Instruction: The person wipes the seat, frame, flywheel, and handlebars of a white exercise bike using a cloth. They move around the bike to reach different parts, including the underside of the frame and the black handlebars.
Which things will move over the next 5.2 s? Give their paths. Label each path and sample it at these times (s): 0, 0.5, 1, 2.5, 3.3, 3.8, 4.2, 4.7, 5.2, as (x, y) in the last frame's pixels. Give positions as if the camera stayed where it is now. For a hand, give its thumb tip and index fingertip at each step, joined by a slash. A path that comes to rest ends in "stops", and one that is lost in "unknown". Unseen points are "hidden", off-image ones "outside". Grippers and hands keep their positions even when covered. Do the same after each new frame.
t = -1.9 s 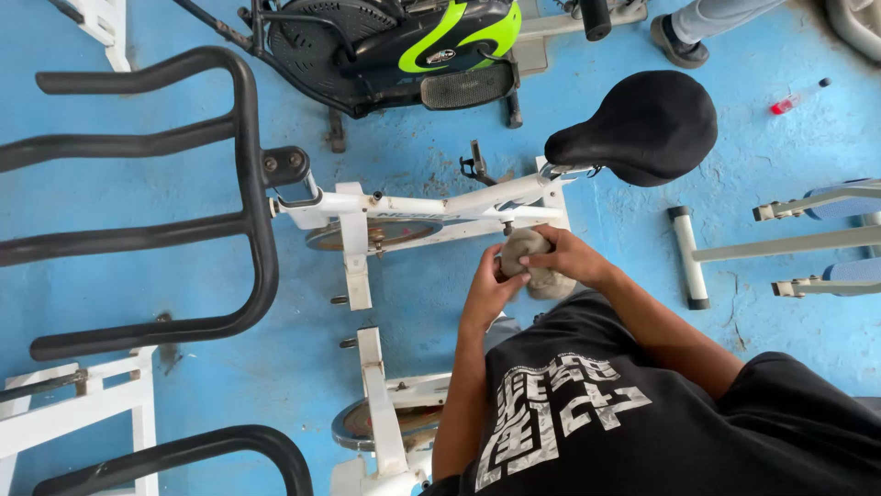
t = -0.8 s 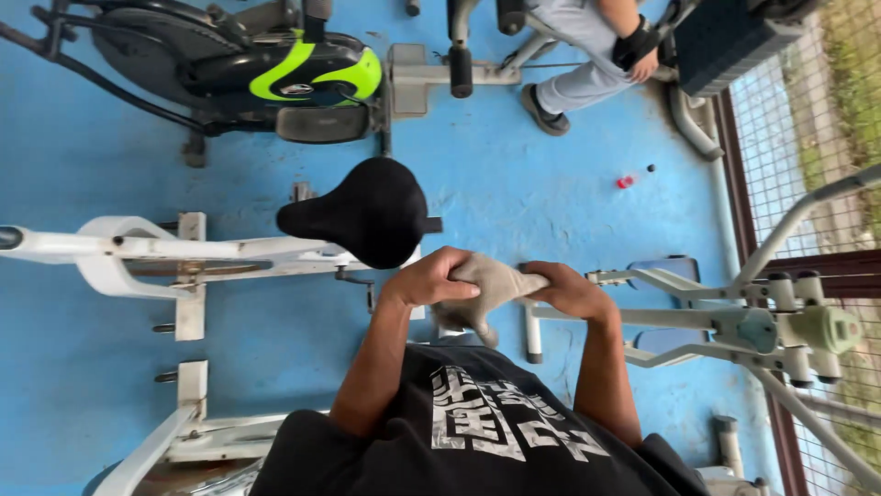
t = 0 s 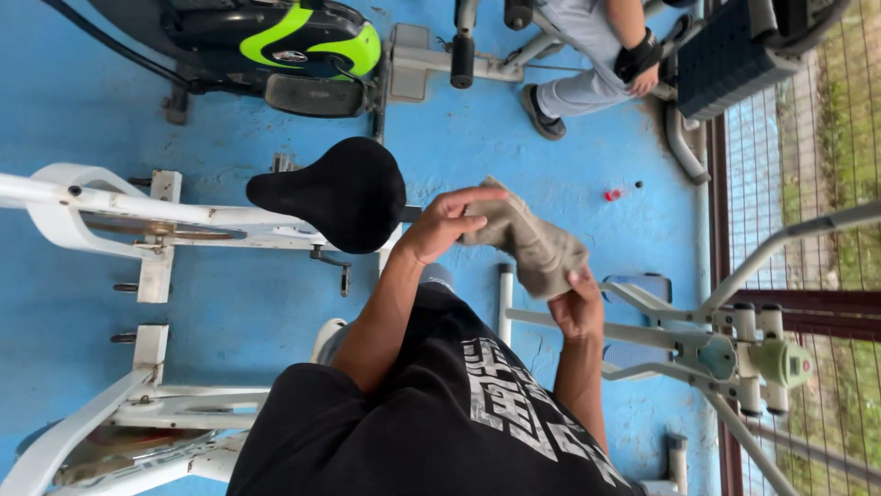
beige cleaning cloth: (530, 241) (431, 171) (390, 80) (360, 175) (350, 163) (339, 128) (337, 121) (279, 124) (138, 124)
left hand: (484, 223)/(503, 191) (382, 149)/(385, 119) (349, 86)/(340, 55) (324, 193)/(310, 201) (328, 182)/(299, 185) (314, 147)/(299, 167) (303, 142)/(292, 167) (273, 161)/(281, 188) (259, 208)/(274, 227)
right hand: (570, 276)/(567, 248) (500, 175)/(509, 132) (446, 59)/(445, 44) (316, 196)/(280, 173) (294, 184)/(256, 170) (311, 140)/(301, 142) (318, 123)/(315, 136) (229, 97)/(239, 134) (66, 95)/(81, 134)

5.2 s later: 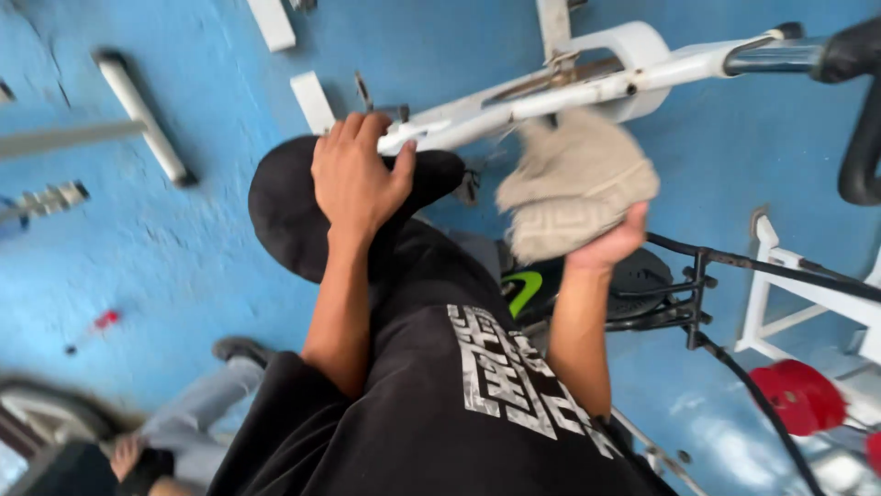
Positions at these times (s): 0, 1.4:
beige cleaning cloth: (575, 186) (386, 142)
left hand: (416, 147)/(390, 129) (360, 83)/(355, 77)
right hand: (640, 187)/(623, 151) (385, 127)/(371, 137)

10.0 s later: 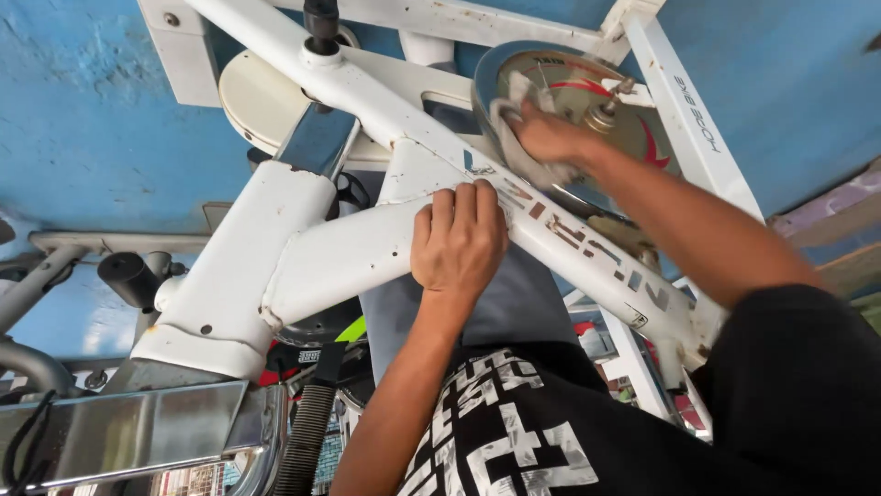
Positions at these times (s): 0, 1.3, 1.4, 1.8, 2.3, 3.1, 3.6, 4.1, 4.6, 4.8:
beige cleaning cloth: (523, 134) (499, 98) (516, 144) (486, 85) (540, 151) (539, 147) (560, 152) (499, 78) (577, 148) (509, 87)
metal bike flywheel with red markings: (584, 127) (587, 133) (583, 130) (581, 139) (583, 135) (585, 134) (590, 132) (591, 143) (599, 130) (596, 137)
left hand: (474, 195)/(474, 183) (481, 199)/(481, 187) (478, 198)/(480, 187) (480, 201)/(478, 193) (487, 201)/(485, 192) (483, 200)/(482, 189) (492, 191)/(490, 183) (499, 198)/(496, 189) (510, 178)/(504, 172) (512, 186)/(508, 178)
right hand: (504, 125)/(520, 111) (491, 114)/(493, 120) (495, 133)/(498, 140) (472, 106)/(476, 94) (545, 154)/(544, 146) (543, 179)/(528, 153) (547, 165)/(586, 180) (480, 86)/(503, 75) (572, 125)/(589, 132) (529, 110)/(522, 98)

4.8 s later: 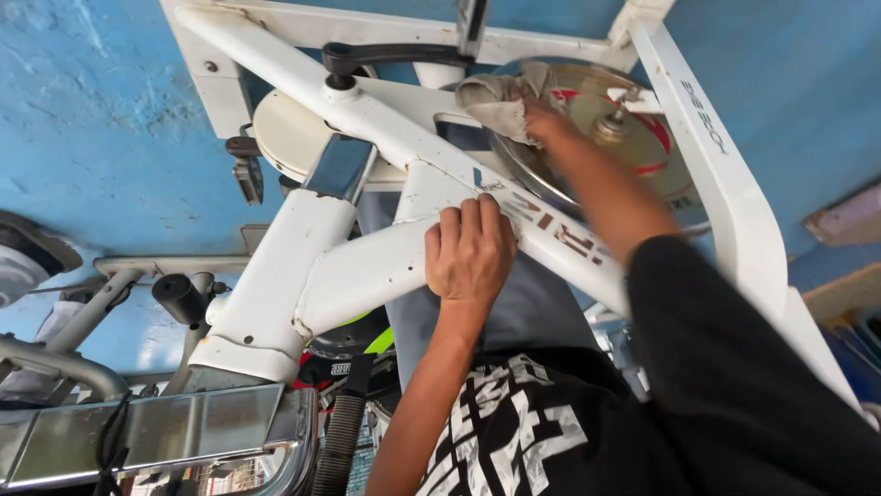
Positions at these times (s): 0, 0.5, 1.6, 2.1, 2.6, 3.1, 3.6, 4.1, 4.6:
beige cleaning cloth: (504, 102) (536, 154) (449, 382) outside outside outside hidden hidden hidden
metal bike flywheel with red markings: (595, 143) (587, 138) (577, 101) stops
left hand: (484, 206)/(481, 198) (468, 219)/(467, 209) (403, 406)/(399, 375) outside outside outside unknown
right hand: (525, 122)/(517, 112) (524, 188)/(555, 179) (443, 413)/(465, 351) outside outside outside unknown

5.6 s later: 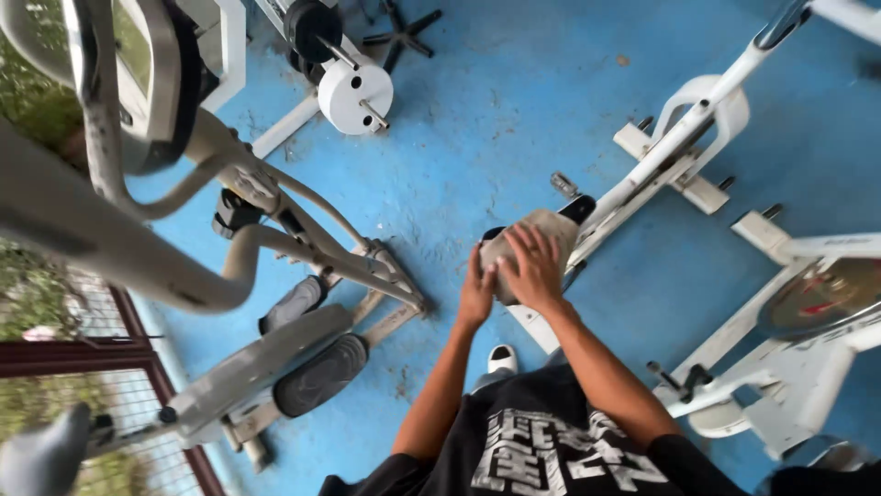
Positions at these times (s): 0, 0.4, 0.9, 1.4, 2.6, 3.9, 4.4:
beige cleaning cloth: (531, 248) (541, 231) (515, 244) (565, 213) (538, 241) stops
left hand: (491, 262)/(478, 238) (499, 223)/(492, 218) (541, 224)/(531, 200) (574, 188)/(563, 207) (482, 233)/(482, 232) (477, 223)/(492, 232) (480, 231)/(487, 225)
right hand: (496, 258)/(503, 231) (502, 219)/(507, 218) (540, 224)/(527, 207) (577, 160)/(567, 155) (491, 234)/(510, 226) (489, 238)/(493, 226) (492, 226)/(510, 231)

